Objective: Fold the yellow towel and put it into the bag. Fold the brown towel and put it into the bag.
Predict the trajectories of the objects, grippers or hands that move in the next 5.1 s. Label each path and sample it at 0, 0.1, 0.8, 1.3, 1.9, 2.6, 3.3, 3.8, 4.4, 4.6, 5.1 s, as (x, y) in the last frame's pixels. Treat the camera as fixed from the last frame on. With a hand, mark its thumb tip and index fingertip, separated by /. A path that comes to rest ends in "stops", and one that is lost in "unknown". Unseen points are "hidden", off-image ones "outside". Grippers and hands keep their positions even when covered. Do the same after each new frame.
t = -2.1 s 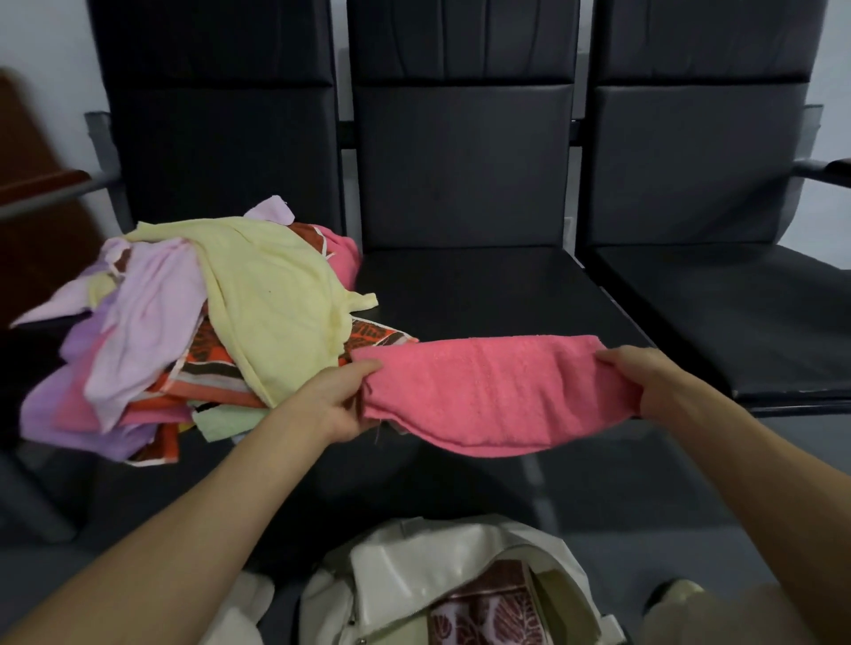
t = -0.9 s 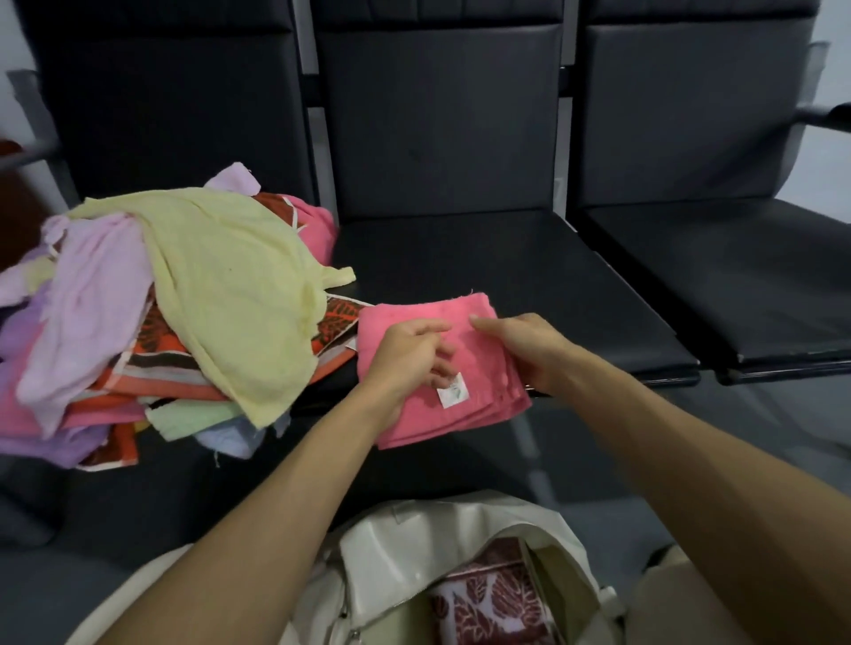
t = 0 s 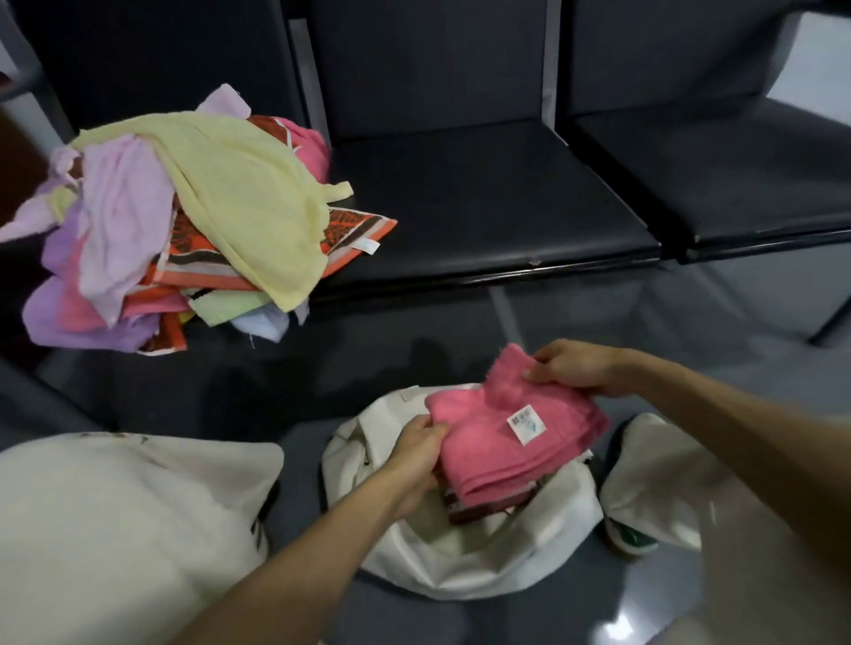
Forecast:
hot pink towel: (512, 432) (524, 467) (502, 498) (503, 499) (500, 501) (492, 479) stops
yellow towel: (246, 197) (246, 197) (246, 197) (246, 197) (246, 197) (246, 197) (246, 197) (241, 188) (317, 165) (348, 178) (377, 227)
white zippered bag: (459, 512) (459, 512) (451, 480) (450, 476) (446, 481) (452, 449) stops
left hand: (449, 421)/(455, 421) (469, 460)/(471, 453) (490, 515)/(516, 509) (510, 526)/(517, 516) (476, 531)/(490, 539) (453, 441)/(471, 449) (266, 260)/(280, 250) (179, 231)/(196, 220) (304, 206)/(313, 197) (344, 201)/(349, 194) (363, 233)/(362, 224)
right hand: (526, 380)/(528, 392) (537, 432)/(532, 434) (549, 486)/(549, 495) (559, 510)/(553, 512) (542, 529)/(524, 517) (541, 474)/(529, 467) (359, 269)/(354, 263) (265, 259)/(272, 259) (425, 147)/(418, 165) (465, 175)/(463, 180) (508, 260)/(516, 275)

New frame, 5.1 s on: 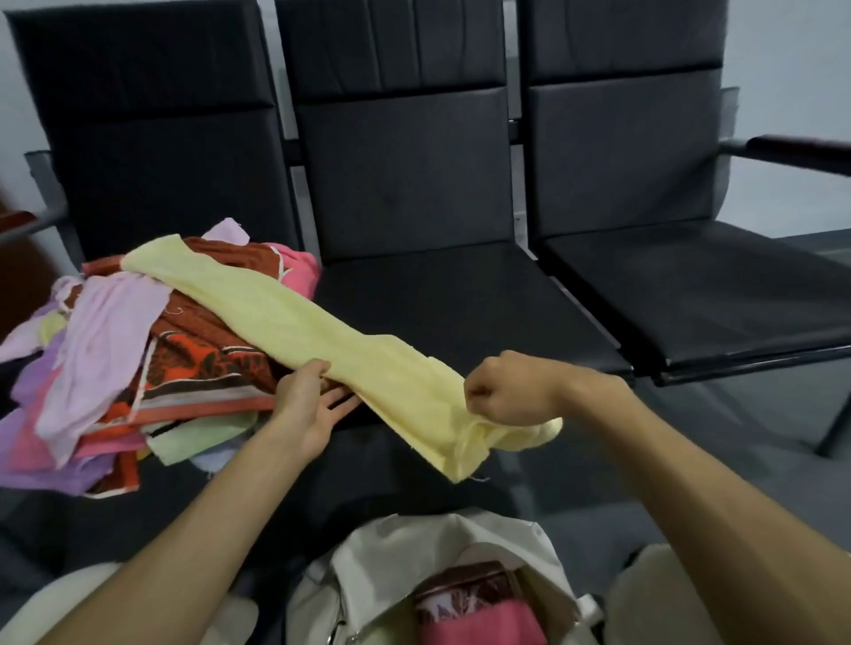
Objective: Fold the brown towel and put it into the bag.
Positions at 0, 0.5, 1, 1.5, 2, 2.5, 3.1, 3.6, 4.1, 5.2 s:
yellow towel: (348, 356) (341, 355) (352, 379) (366, 400) (349, 396) (410, 439) (399, 433) (395, 436) (400, 429) (408, 433)
left hand: (332, 367)/(333, 356) (339, 385)/(343, 382) (330, 395)/(337, 394) (334, 407)/(333, 412) (296, 412)/(305, 407) (293, 430)/(300, 424) (270, 415)/(281, 412) (263, 426)/(269, 416) (225, 383)/(235, 380) (274, 361)/(304, 362)
right hand: (473, 398)/(480, 417) (406, 373)/(414, 356) (427, 380)/(438, 382) (438, 374)/(434, 363) (411, 364)/(421, 371) (482, 400)/(498, 401) (466, 391)/(457, 400) (466, 373)/(468, 374) (525, 327)/(508, 325) (460, 346)/(460, 374)

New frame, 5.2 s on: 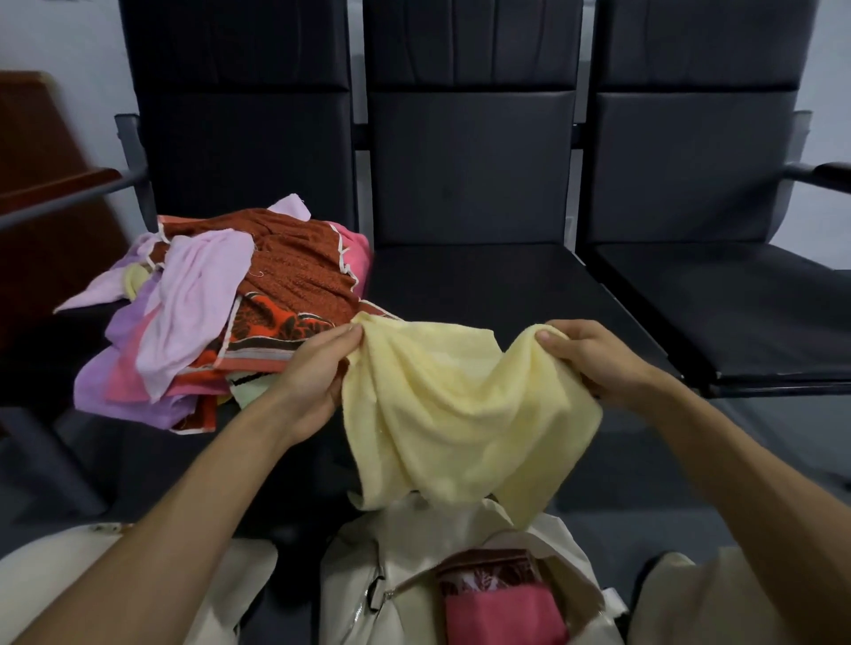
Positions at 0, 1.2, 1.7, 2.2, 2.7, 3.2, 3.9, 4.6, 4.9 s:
yellow towel: (459, 412) (469, 389) (455, 419) (465, 408) (444, 418) (456, 387) (486, 392) (481, 372) (476, 322)
left hand: (364, 327)/(390, 331) (305, 306)/(314, 300) (311, 314)/(323, 311) (322, 331)/(326, 310) (320, 312)/(328, 304) (325, 290)/(327, 287) (328, 280)/(327, 297) (332, 241)/(340, 252) (355, 209)/(366, 210)
right hand: (532, 333)/(528, 359) (635, 298)/(609, 286) (601, 293)/(601, 294) (612, 284)/(605, 285) (573, 329)/(585, 295) (625, 284)/(609, 282) (662, 275)/(646, 261) (668, 245)/(638, 238) (628, 224)/(596, 221)

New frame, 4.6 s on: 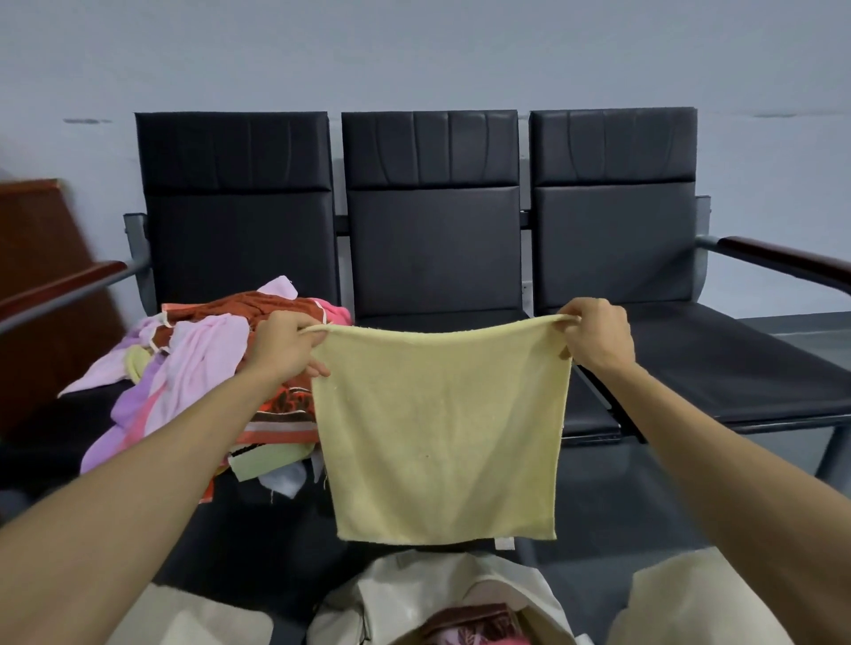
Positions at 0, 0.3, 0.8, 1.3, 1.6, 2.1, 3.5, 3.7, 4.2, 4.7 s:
yellow towel: (443, 434) (440, 391) (446, 408) (444, 407) (441, 403) (447, 417) (443, 424) (427, 427) (460, 429) (449, 431)
left hand: (319, 333)/(326, 341) (337, 301)/(346, 303) (363, 349)/(368, 355) (376, 410)/(381, 402) (358, 380)/(364, 376) (378, 454)/(380, 452) (359, 378)/(366, 373) (353, 368)/(360, 358) (481, 390)/(482, 383) (400, 426)/(419, 412)
right hand: (579, 325)/(559, 319) (554, 305)/(531, 303) (536, 344)/(526, 344) (519, 399)/(506, 401) (529, 363)/(519, 361) (542, 404)/(553, 423) (515, 398)/(521, 398) (498, 402)/(499, 402) (506, 391)/(489, 405) (470, 398)/(481, 408)

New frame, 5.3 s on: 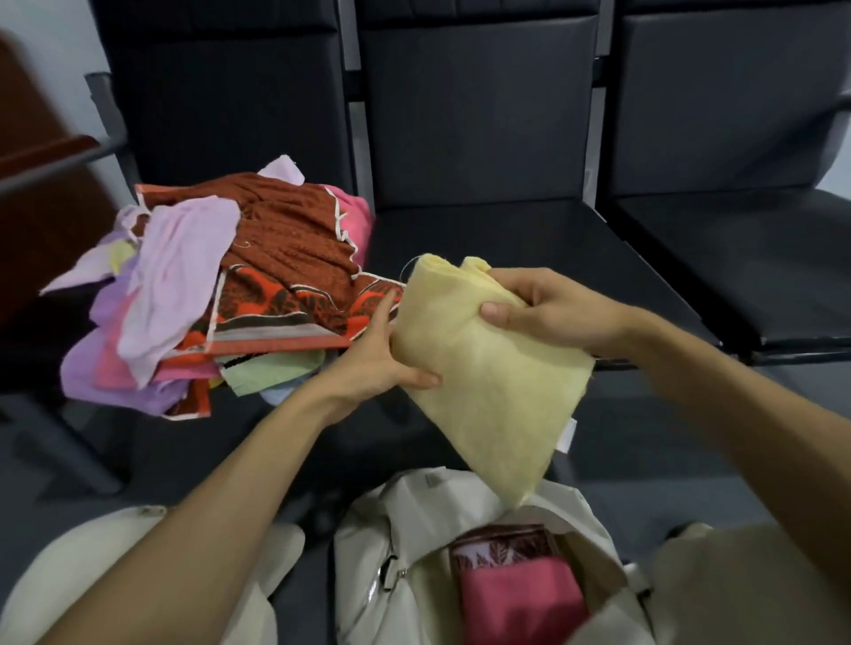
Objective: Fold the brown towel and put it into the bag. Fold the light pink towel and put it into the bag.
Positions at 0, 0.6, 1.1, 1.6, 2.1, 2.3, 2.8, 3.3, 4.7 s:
yellow towel: (489, 375) (530, 562) (481, 595) (495, 576) (452, 606) (444, 605) (437, 598) stops
brown towel with orange patterned border: (286, 259) (286, 259) (286, 259) (286, 259) (286, 259) (286, 259) (286, 259) (299, 254) (347, 252)
white zippered bag: (485, 565) (485, 565) (486, 593) (489, 587) (485, 587) (483, 586) (477, 543) stops
left hand: (445, 386)/(414, 296) (453, 539)/(452, 538) (429, 582)/(443, 567) outside outside (409, 627)/(430, 616) (404, 481)/(420, 474) (251, 347)/(270, 340) (356, 295)/(353, 285)
right hand: (476, 305)/(470, 316) (536, 503)/(536, 503) (507, 571)/(493, 547) (459, 626)/(457, 597) outside outside (462, 476)/(453, 482) (358, 344)/(349, 349) (500, 297)/(497, 302)

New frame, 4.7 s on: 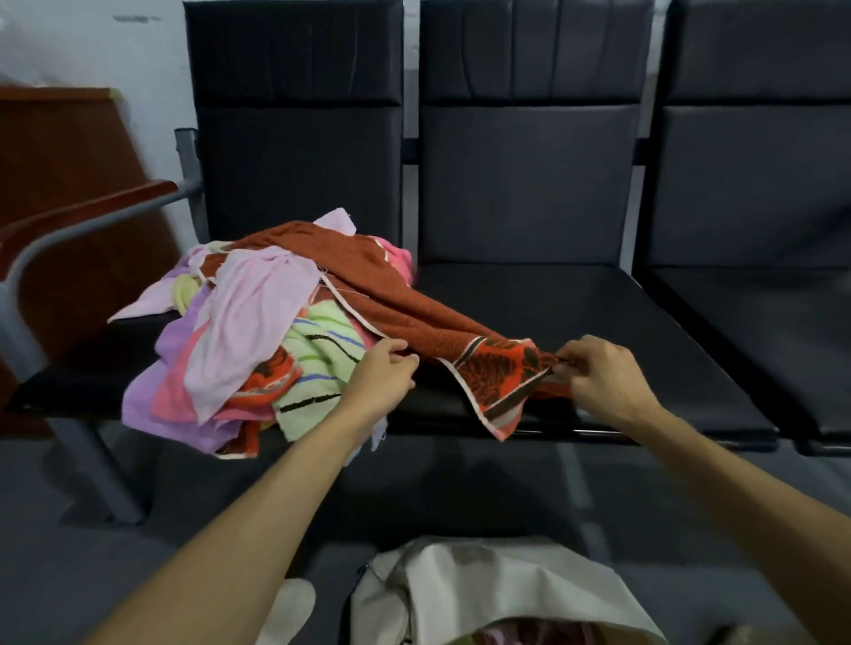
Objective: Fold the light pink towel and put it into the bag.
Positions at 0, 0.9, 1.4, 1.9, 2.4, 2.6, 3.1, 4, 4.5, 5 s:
brown towel with orange patterned border: (392, 303) (492, 387) (469, 387) (462, 401) (494, 428) (503, 425) (511, 444) (506, 440) (516, 481) (537, 460)
left hand: (413, 352)/(408, 341) (451, 399)/(457, 386) (446, 398)/(454, 398) (380, 432)/(391, 415) (379, 395)/(398, 403) (370, 374)/(389, 383) (365, 386)/(377, 406) (369, 361)/(366, 368) (407, 354)/(428, 359) (374, 327)/(369, 320)
right hand: (553, 366)/(550, 370) (576, 440)/(583, 444) (530, 386)/(535, 389) (567, 420)/(564, 398) (597, 394)/(591, 386) (615, 391)/(613, 385) (628, 397)/(628, 400) (636, 387)/(633, 378) (630, 383)/(622, 383) (702, 328)/(700, 332)

